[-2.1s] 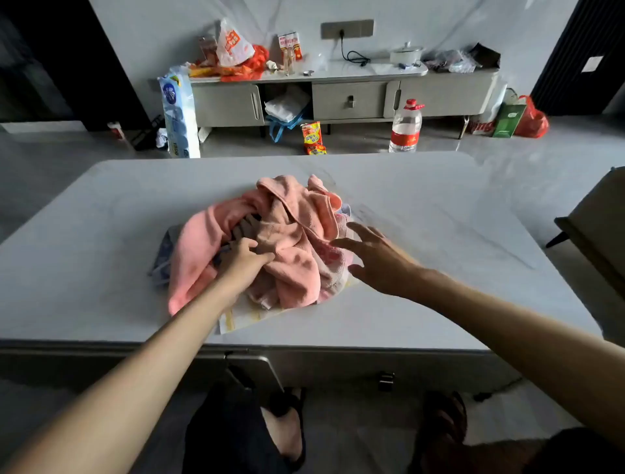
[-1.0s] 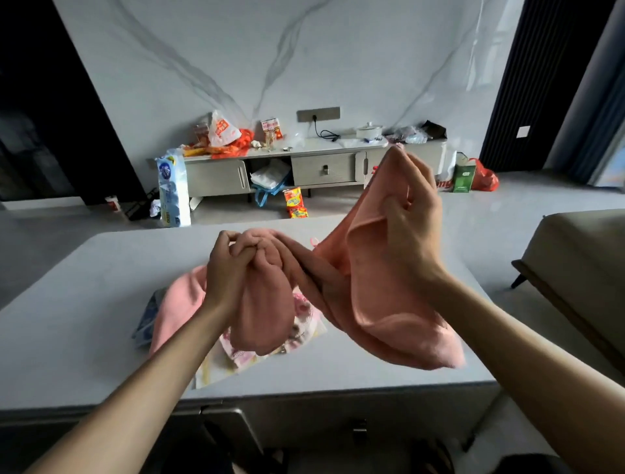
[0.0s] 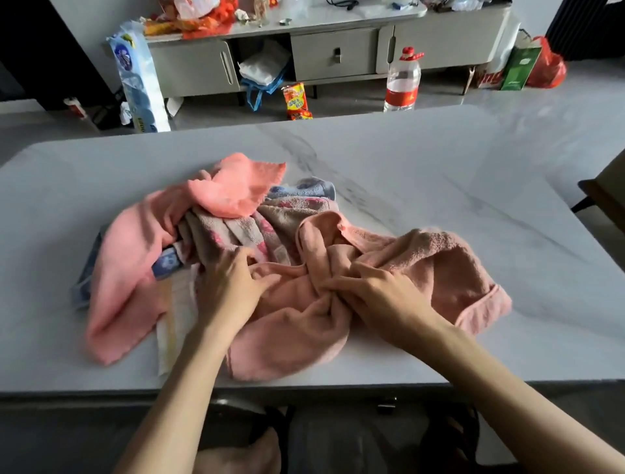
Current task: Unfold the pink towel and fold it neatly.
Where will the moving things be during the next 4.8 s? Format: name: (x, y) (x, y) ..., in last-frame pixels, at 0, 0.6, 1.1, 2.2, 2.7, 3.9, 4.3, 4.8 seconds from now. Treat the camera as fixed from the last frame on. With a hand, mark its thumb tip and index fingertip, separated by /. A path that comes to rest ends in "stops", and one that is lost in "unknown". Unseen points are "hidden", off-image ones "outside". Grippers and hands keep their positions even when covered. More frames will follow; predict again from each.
dusty pink hemmed towel: (342, 293) (333, 296) (328, 338) (365, 320) (347, 315) (357, 326) (355, 326) (367, 289)
left hand: (277, 280)/(256, 271) (249, 262)/(260, 242) (70, 197)/(118, 168) (330, 244)/(347, 236) (323, 245)/(323, 242) (349, 266)/(347, 262) (337, 251)/(342, 223) (315, 148)/(325, 148)
right hand: (340, 293)/(323, 282) (387, 294)/(388, 268) outside/(619, 188) (348, 265)/(351, 249) (350, 278)/(355, 222) (361, 271)/(356, 264) (352, 267)/(351, 255) (436, 274)/(427, 233)

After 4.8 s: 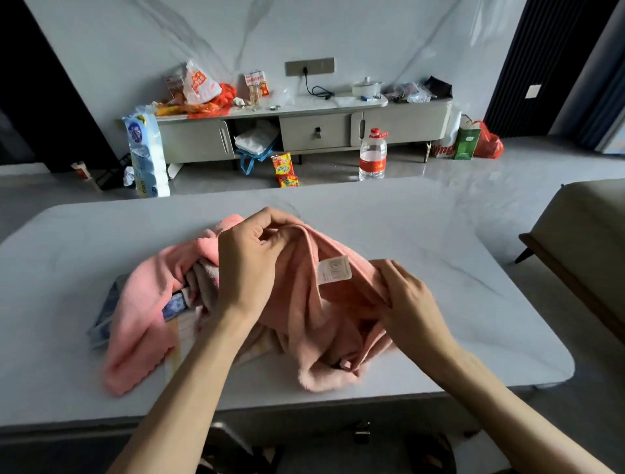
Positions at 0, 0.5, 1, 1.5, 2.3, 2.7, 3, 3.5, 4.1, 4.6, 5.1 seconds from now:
dusty pink hemmed towel: (327, 308) (291, 349) (297, 380) (257, 450) (278, 443) (292, 460) (290, 449) (286, 450) (306, 406) (309, 351) (343, 334)
left hand: (293, 225)/(298, 225) (165, 187)/(168, 186) (145, 219)/(150, 219) (280, 258)/(283, 265) (246, 254)/(251, 260) (268, 241)/(264, 247) (270, 238)/(269, 242) (245, 271)/(236, 264) (187, 216)/(182, 221) (120, 217)/(114, 229) (146, 237)/(156, 242)
right hand: (375, 300)/(366, 273) (460, 306)/(433, 272) (458, 290)/(531, 319) (302, 344)/(310, 298) (292, 330)/(317, 329) (336, 328)/(342, 330) (307, 337)/(309, 344) (324, 317)/(342, 347) (390, 368)/(415, 363) (494, 243)/(493, 223) (534, 198)/(532, 225)

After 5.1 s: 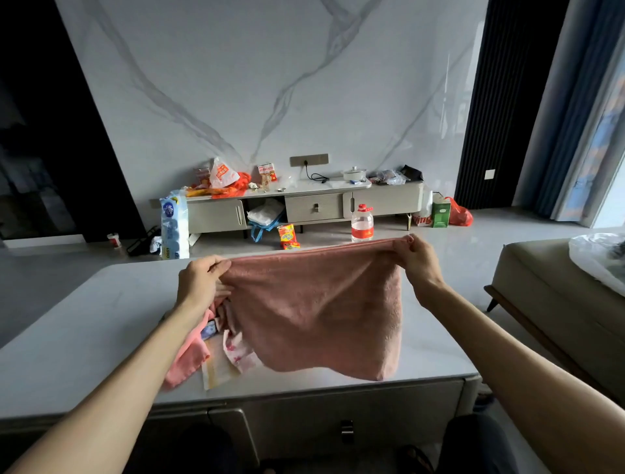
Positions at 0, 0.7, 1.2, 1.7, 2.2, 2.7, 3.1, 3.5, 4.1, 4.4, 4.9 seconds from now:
dusty pink hemmed towel: (317, 308) (344, 328) (348, 342) (339, 324) (338, 322) (341, 323) (341, 320) (342, 324) stops
left hand: (227, 261)/(230, 264) (241, 251)/(241, 262) (290, 276)/(287, 281) (289, 314)/(282, 308) (293, 340)/(294, 342) (297, 339)/(286, 356) (293, 340)/(293, 348) (300, 338)/(288, 321) (318, 299)/(306, 287) (312, 301)/(302, 292) (298, 286)/(293, 285)
right hand: (394, 241)/(398, 253) (443, 240)/(437, 247) (392, 270)/(391, 275) (374, 309)/(372, 301) (403, 346)/(395, 332) (404, 335)/(417, 342) (410, 332)/(413, 326) (401, 333)/(397, 318) (363, 298)/(369, 288) (370, 293)/(373, 287) (376, 277)/(377, 277)

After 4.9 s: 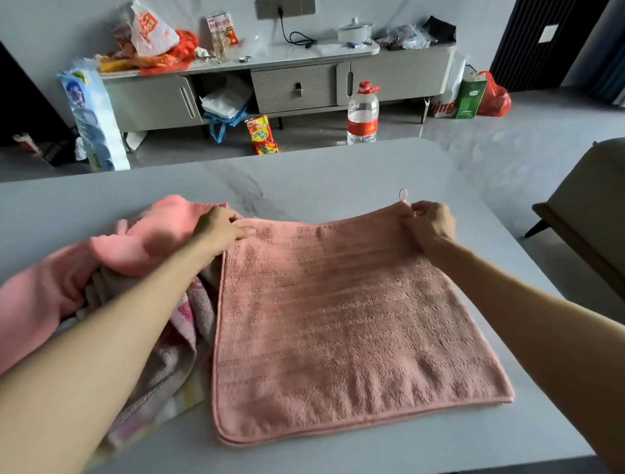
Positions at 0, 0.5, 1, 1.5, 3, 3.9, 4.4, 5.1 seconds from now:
dusty pink hemmed towel: (342, 318) (359, 371) (357, 370) (352, 352) (363, 390) (328, 367) (336, 357) (397, 284)
left hand: (255, 232)/(245, 230) (227, 393)/(229, 391) (240, 438)/(246, 428) (320, 354)/(302, 308) (310, 328)/(311, 317) (320, 350)/(303, 306) (320, 322)/(299, 303) (372, 366)/(362, 311)
right hand: (402, 212)/(403, 212) (500, 348)/(492, 334) (528, 378)/(495, 370) (361, 336)/(368, 291) (341, 322)/(344, 303) (332, 350)/(346, 310) (355, 333)/(377, 291) (483, 327)/(471, 295)

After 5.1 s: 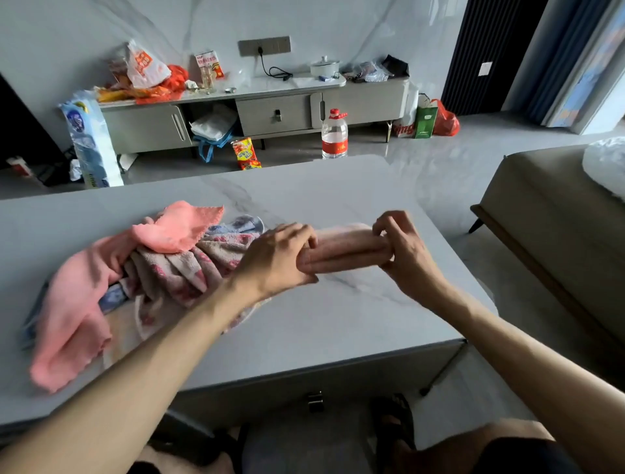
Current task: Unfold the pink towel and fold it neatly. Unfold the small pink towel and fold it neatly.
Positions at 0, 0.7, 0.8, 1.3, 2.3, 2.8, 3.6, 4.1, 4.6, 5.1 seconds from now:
dusty pink hemmed towel: (345, 249) (340, 297) (345, 299) (393, 286) (421, 296) (439, 293) stops
coral pink scalloped towel: (103, 259) (103, 259) (103, 259) (103, 259) (103, 259) (103, 259) (96, 250) (162, 212) (280, 293) (262, 295)
left hand: (319, 278)/(313, 248) (327, 284)/(304, 262) (315, 275)/(290, 272) (373, 266)/(356, 280) (432, 292)/(408, 262) (263, 286)/(264, 286) (33, 283)/(32, 290) (28, 169)/(53, 164) (231, 286)/(221, 265) (215, 263)/(217, 270)
right hand: (385, 260)/(375, 239) (354, 284)/(366, 265) (363, 277)/(374, 282) (420, 260)/(422, 268) (432, 269)/(437, 249) (328, 281)/(320, 276) (142, 249)/(145, 252) (174, 119)/(151, 57) (311, 274)/(322, 270) (273, 283)/(285, 280)

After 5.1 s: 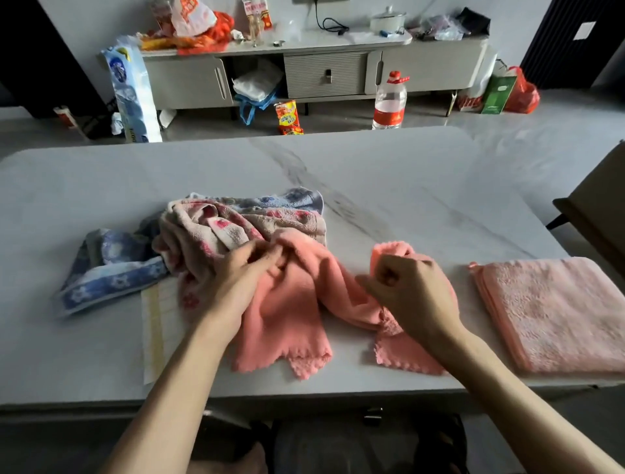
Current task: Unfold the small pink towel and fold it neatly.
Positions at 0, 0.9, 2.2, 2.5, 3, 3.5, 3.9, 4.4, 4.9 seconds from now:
coral pink scalloped towel: (332, 293) (348, 259) (321, 303) (318, 312) (339, 284) (343, 269) (335, 274) (344, 293) (360, 298)
left hand: (279, 248)/(281, 257) (265, 243)/(254, 234) (290, 275)/(295, 259) (285, 258)/(278, 240) (320, 276)/(313, 243) (257, 240)/(258, 234) (206, 227)/(212, 221) (199, 231)/(205, 227) (265, 230)/(280, 227)
right hand: (353, 283)/(370, 281) (411, 229)/(408, 240) (344, 323)/(325, 320) (327, 310)/(334, 299) (381, 242)/(377, 244) (412, 237)/(412, 238) (371, 263)/(372, 249) (426, 268)/(407, 260) (427, 260)/(422, 230)

